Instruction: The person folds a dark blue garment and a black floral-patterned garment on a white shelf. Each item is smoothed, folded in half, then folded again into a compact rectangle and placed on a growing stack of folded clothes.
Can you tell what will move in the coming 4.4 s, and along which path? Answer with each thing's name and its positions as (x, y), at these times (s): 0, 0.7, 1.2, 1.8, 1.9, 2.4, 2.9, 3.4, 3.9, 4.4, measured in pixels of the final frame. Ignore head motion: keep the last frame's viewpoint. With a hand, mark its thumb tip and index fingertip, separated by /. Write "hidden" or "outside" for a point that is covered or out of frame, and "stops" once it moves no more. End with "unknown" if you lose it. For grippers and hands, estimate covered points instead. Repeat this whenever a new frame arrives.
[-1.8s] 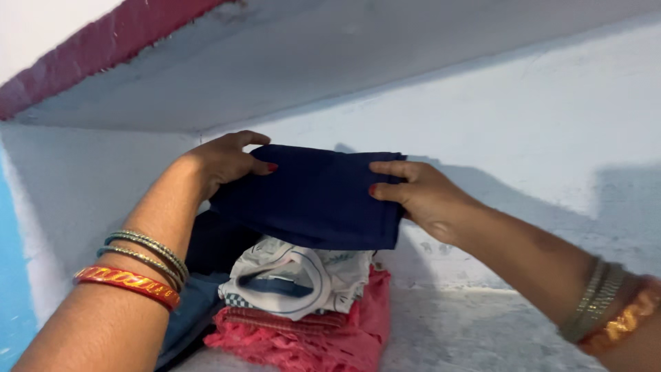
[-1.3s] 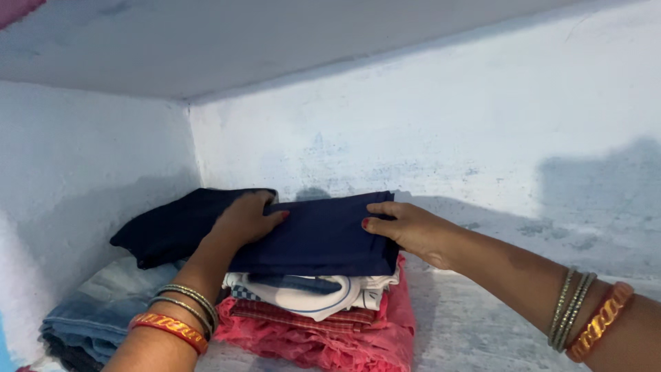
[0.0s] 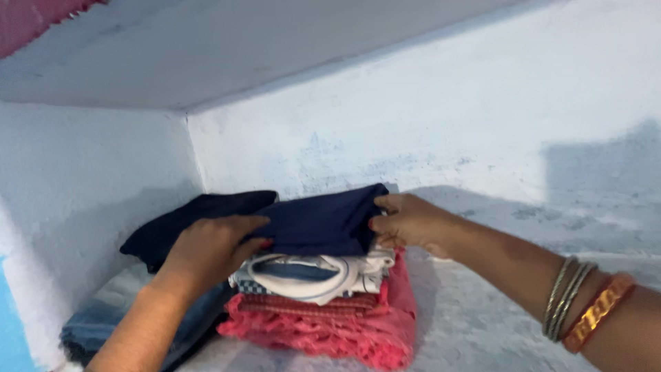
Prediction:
folded navy blue garment: (315, 223) (329, 212) stops
left hand: (264, 243)/(263, 220) outside outside outside outside outside outside outside outside unknown
right hand: (370, 223)/(378, 202) outside outside outside outside outside outside outside unknown

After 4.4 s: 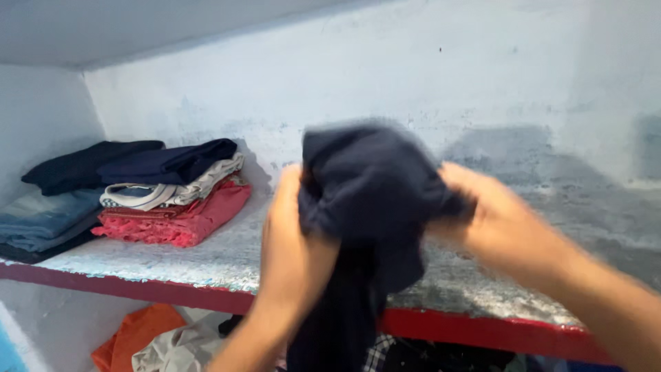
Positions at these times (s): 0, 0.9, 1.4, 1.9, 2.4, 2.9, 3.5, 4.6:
black pants with cuff ties: (364, 222) (449, 243) (434, 214) (426, 210) (423, 205) (442, 196) (445, 202) (435, 174)
left hand: (343, 198)/(327, 181) (349, 228)/(346, 218) (332, 186)/(332, 183) (331, 228)/(331, 214) (303, 198)/(315, 191) (334, 230)/(345, 218) (332, 207)/(333, 192) (307, 157)/(320, 159)
right hand: (429, 235)/(414, 210) (493, 200)/(481, 190) (484, 182)/(486, 178) (487, 253)/(488, 246) (521, 201)/(513, 199) (511, 182)/(521, 183) (546, 215)/(549, 208) (583, 127)/(582, 127)

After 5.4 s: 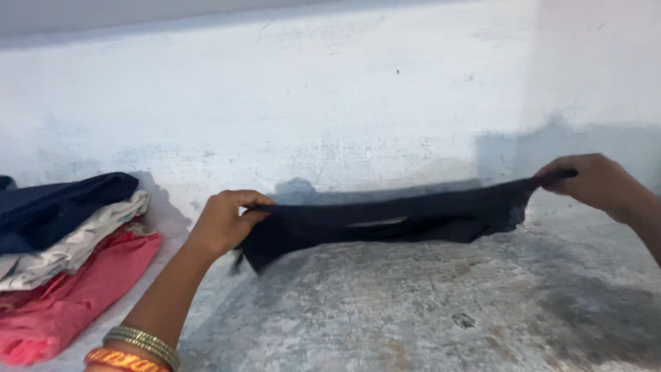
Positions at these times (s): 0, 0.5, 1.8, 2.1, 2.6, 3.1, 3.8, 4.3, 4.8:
black pants with cuff ties: (413, 215) (454, 286) (455, 300) (457, 298) (465, 293) (448, 300) (452, 296) (460, 286) (454, 288)
left hand: (266, 214)/(273, 205) (210, 333)/(248, 310) (347, 249)/(355, 240) (396, 247)/(401, 238) (414, 236)/(397, 244) (353, 226)/(346, 229) (369, 258)/(366, 252) (307, 250)/(290, 229) (284, 179)/(287, 169)
right hand: (544, 186)/(540, 180) outside/(642, 272) (505, 239)/(502, 236) (504, 224)/(505, 221) (527, 214)/(523, 215) (482, 238)/(480, 234) (491, 193)/(486, 181) (521, 179)/(516, 176) (520, 194)/(522, 187)

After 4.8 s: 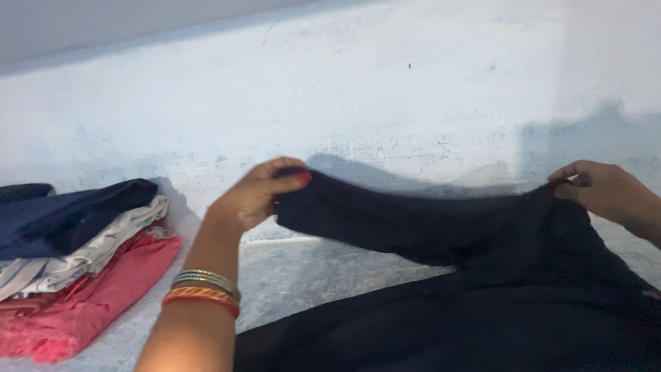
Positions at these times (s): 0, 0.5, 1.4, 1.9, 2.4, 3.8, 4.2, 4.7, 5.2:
black pants with cuff ties: (480, 289) (464, 300) (480, 297) (478, 289) (500, 315) (479, 303) (489, 289) (458, 281) (458, 254)
left hand: (302, 179)/(305, 169) (253, 229)/(258, 205) (426, 265)/(430, 251) outside/(499, 366) outside outside (315, 332)/(309, 325) (318, 250)/(315, 245) (302, 215)/(303, 216)
right hand: (552, 191)/(554, 183) (519, 205)/(511, 203) (548, 209)/(559, 206) (644, 320)/(645, 318) outside (628, 288)/(645, 276) (585, 210)/(599, 215) (544, 237)/(547, 239) (546, 219)/(549, 220)

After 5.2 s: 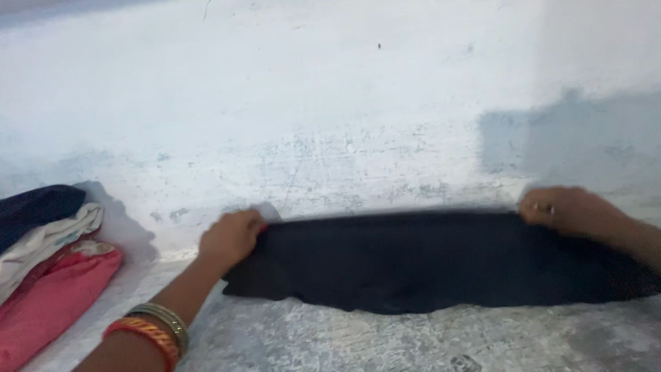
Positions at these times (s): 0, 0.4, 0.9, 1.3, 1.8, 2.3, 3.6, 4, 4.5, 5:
black pants with cuff ties: (434, 260) (430, 268) (426, 269) (422, 259) (428, 273) (431, 258) (400, 211) (408, 281) (421, 275) (427, 281)
left hand: (259, 225)/(260, 226) (266, 246)/(257, 245) (253, 260)/(240, 251) (236, 220)/(233, 213) (247, 261)/(246, 250) (229, 217)/(223, 206) (217, 226)/(223, 228) (202, 269)/(178, 275) (238, 276)/(212, 278) (246, 282)/(231, 275)
right hand: (524, 218)/(526, 218) (537, 236)/(538, 235) (535, 240)/(537, 236) (526, 240)/(530, 238) (534, 240)/(535, 234) (551, 192)/(549, 185) (588, 223)/(574, 214) (595, 244)/(583, 232) (554, 247)/(552, 231) (569, 239)/(584, 221)

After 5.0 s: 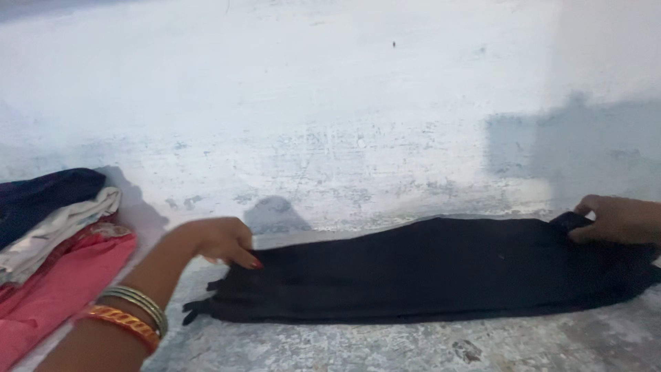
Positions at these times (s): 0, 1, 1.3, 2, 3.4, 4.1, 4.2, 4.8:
black pants with cuff ties: (429, 272) (424, 256) (420, 257) (421, 254) (409, 258) (419, 262) (419, 259) (424, 238)
left hand: (254, 264)/(239, 258) (218, 275)/(210, 268) (220, 282)/(222, 263) (293, 298)/(294, 293) (228, 292)/(248, 272) (230, 308)/(204, 304) (245, 299)/(218, 296) (457, 321)/(444, 305)
right hand: (572, 235)/(588, 218) (551, 259)/(538, 244) (569, 271)/(561, 258) (489, 298)/(485, 287) (423, 301)/(429, 299) (450, 247)/(444, 242) (479, 230)/(471, 223) (654, 271)/(619, 255)

